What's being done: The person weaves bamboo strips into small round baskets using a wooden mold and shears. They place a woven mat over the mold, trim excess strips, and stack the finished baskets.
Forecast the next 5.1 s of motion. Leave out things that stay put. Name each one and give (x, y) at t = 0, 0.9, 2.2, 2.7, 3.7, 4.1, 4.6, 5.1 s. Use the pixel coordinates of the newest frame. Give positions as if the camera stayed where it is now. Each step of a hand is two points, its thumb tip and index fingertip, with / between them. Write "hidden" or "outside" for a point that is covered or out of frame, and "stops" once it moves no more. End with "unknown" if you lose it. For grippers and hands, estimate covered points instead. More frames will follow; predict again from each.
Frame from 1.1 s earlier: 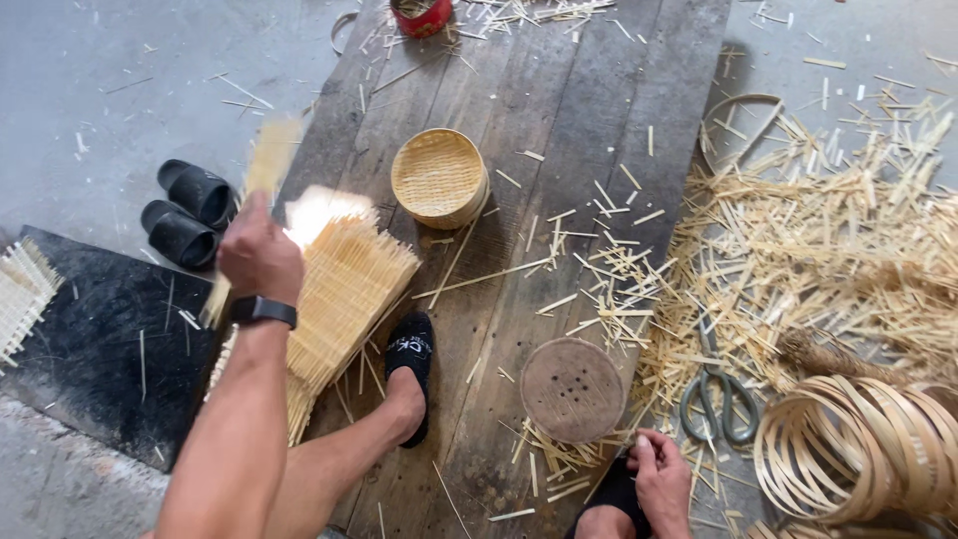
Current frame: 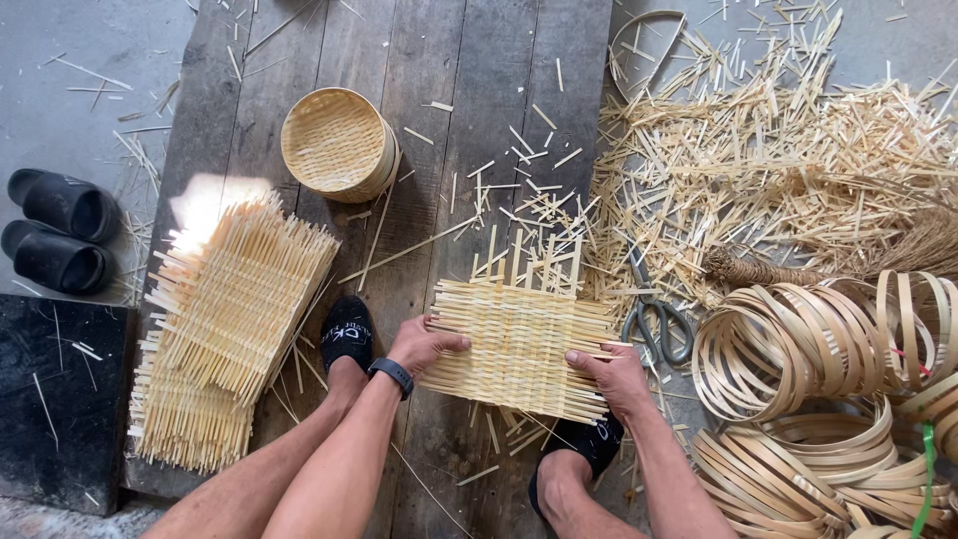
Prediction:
woven bamboo mat: (518, 350) (526, 344) (531, 349) (543, 359) (543, 375) stops
bunch of coiled bamboo hoops: (753, 356) (753, 356) (753, 356) (753, 356) (811, 361) (845, 417) outside outside
thin bamboo sliver: hidden hidden hidden hidden (568, 453) (572, 443) (587, 443) (586, 440)
left hand: (466, 344)/(456, 326) (471, 338)/(447, 314) (510, 398)/(511, 402) (516, 398)/(520, 398) (546, 444)/(538, 433) (550, 438)/(549, 429) (561, 437)/(558, 428) (568, 443)/(564, 431)
right hand: (569, 357)/(569, 345) (574, 357)/(577, 343) (578, 358)/(580, 344) (608, 354)/(625, 339) (805, 425)/(813, 429) (857, 505)/(843, 494) outside outside

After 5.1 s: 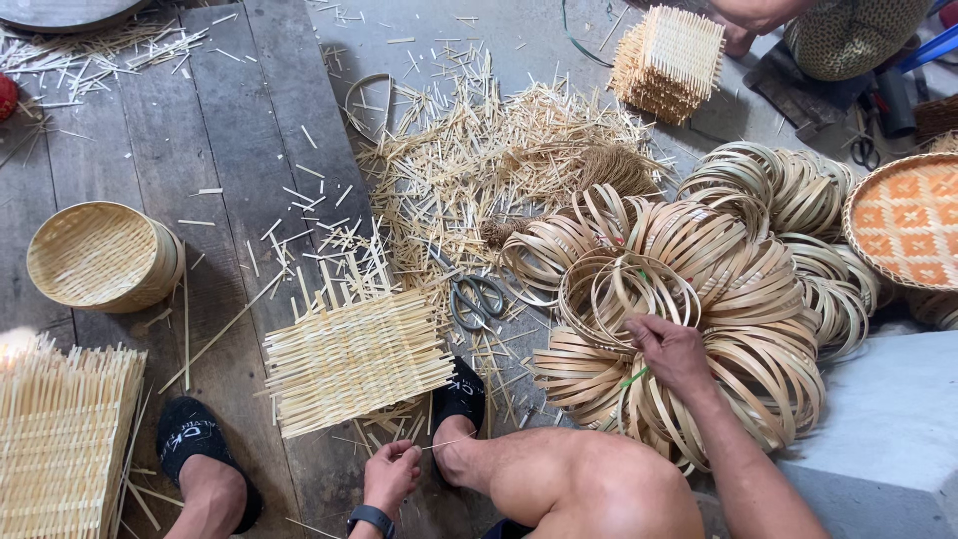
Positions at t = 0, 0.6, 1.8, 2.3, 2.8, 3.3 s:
curved bamboo rim strip: (656, 296) (714, 284) (446, 494) (442, 469) (378, 421) (379, 423)
thin bamboo sliver: (434, 445) (428, 448) (364, 489) stops
left hand: (417, 449)/(412, 446) (420, 466)/(397, 450) (330, 312)/(365, 381) (324, 316)/(359, 370) (275, 319)/(302, 331) (286, 320)/(287, 347)
right hand: (630, 328)/(626, 323) (768, 285)/(736, 296) (373, 378)/(374, 362) (356, 354)/(364, 339) (408, 276)/(397, 307) (389, 287)/(412, 319)

